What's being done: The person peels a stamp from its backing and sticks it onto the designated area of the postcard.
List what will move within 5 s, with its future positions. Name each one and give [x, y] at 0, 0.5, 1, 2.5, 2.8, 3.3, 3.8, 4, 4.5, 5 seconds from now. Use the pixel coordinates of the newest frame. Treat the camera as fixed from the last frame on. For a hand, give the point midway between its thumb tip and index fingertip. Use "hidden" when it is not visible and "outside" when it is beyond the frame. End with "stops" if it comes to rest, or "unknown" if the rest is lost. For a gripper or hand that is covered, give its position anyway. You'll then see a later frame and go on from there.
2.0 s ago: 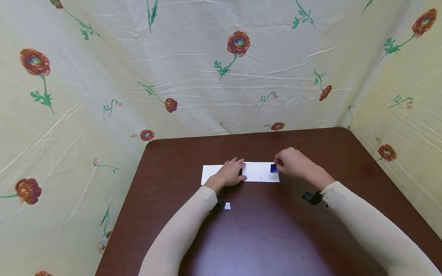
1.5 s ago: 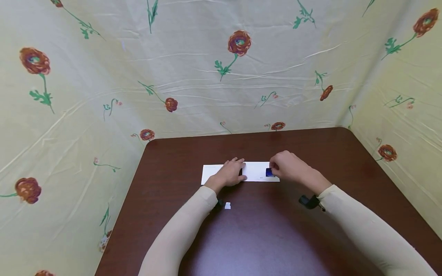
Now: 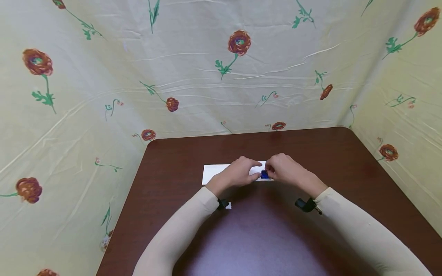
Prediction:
blue postage stamp: [265, 175] [263, 175] [263, 173] [258, 172] [258, 171] [258, 169] [258, 168] [257, 167] [257, 171] [258, 173]
left hand: [255, 170] [255, 173] [253, 170] [250, 171] [250, 172] [248, 170] [246, 170] [245, 170] [249, 171] [251, 173]

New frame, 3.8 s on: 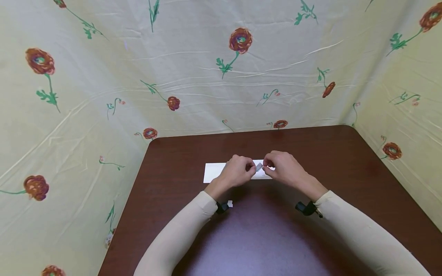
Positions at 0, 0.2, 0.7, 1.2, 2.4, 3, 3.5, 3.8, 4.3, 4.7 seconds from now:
white stamp backing paper: hidden hidden hidden hidden [263, 171] [267, 171] [265, 185] [263, 191] [265, 198] [264, 198]
right hand: [258, 168] [258, 171] [253, 173] [254, 173] [258, 172] [263, 171] [263, 184] [262, 192] [263, 199] [261, 198]

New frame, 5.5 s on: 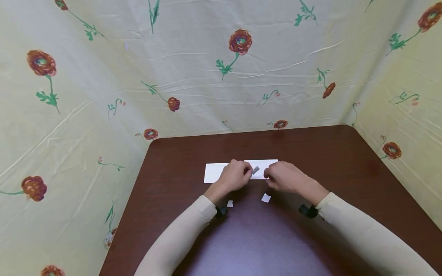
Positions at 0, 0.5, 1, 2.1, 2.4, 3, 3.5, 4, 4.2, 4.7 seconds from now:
blue postage stamp: [256, 170] [257, 173] [261, 174] [261, 172] [262, 171] [267, 169] [271, 161] stops
left hand: [245, 171] [249, 174] [252, 172] [250, 170] [251, 169] [255, 166] [260, 159] [263, 159] stops
right hand: [262, 181] [255, 176] [255, 174] [258, 170] [260, 170] [263, 168] [267, 160] stops

